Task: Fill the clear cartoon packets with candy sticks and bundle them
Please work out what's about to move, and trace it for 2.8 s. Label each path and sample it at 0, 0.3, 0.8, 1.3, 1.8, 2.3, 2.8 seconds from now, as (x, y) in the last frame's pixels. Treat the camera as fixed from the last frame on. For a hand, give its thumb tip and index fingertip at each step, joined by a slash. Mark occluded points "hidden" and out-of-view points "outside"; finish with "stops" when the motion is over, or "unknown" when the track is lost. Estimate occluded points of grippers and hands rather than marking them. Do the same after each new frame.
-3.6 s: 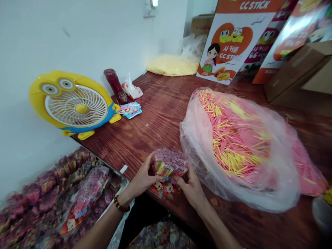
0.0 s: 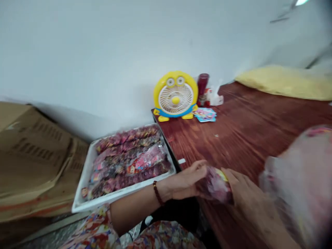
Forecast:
bundle of filled cartoon candy packets: (217, 184) (190, 178) (154, 159) (132, 170) (153, 174) (151, 167) (150, 166)
left hand: (205, 168)/(211, 164) (186, 166)/(191, 161) (150, 174)/(154, 151) (135, 177)/(135, 162) (158, 180)/(156, 160) (143, 171)/(145, 161) (143, 173)/(144, 161)
right hand: (226, 189)/(221, 171) (206, 177)/(193, 166) (157, 170)/(161, 150) (121, 187)/(129, 171) (147, 180)/(147, 178) (144, 171)/(146, 173) (148, 172)/(151, 172)

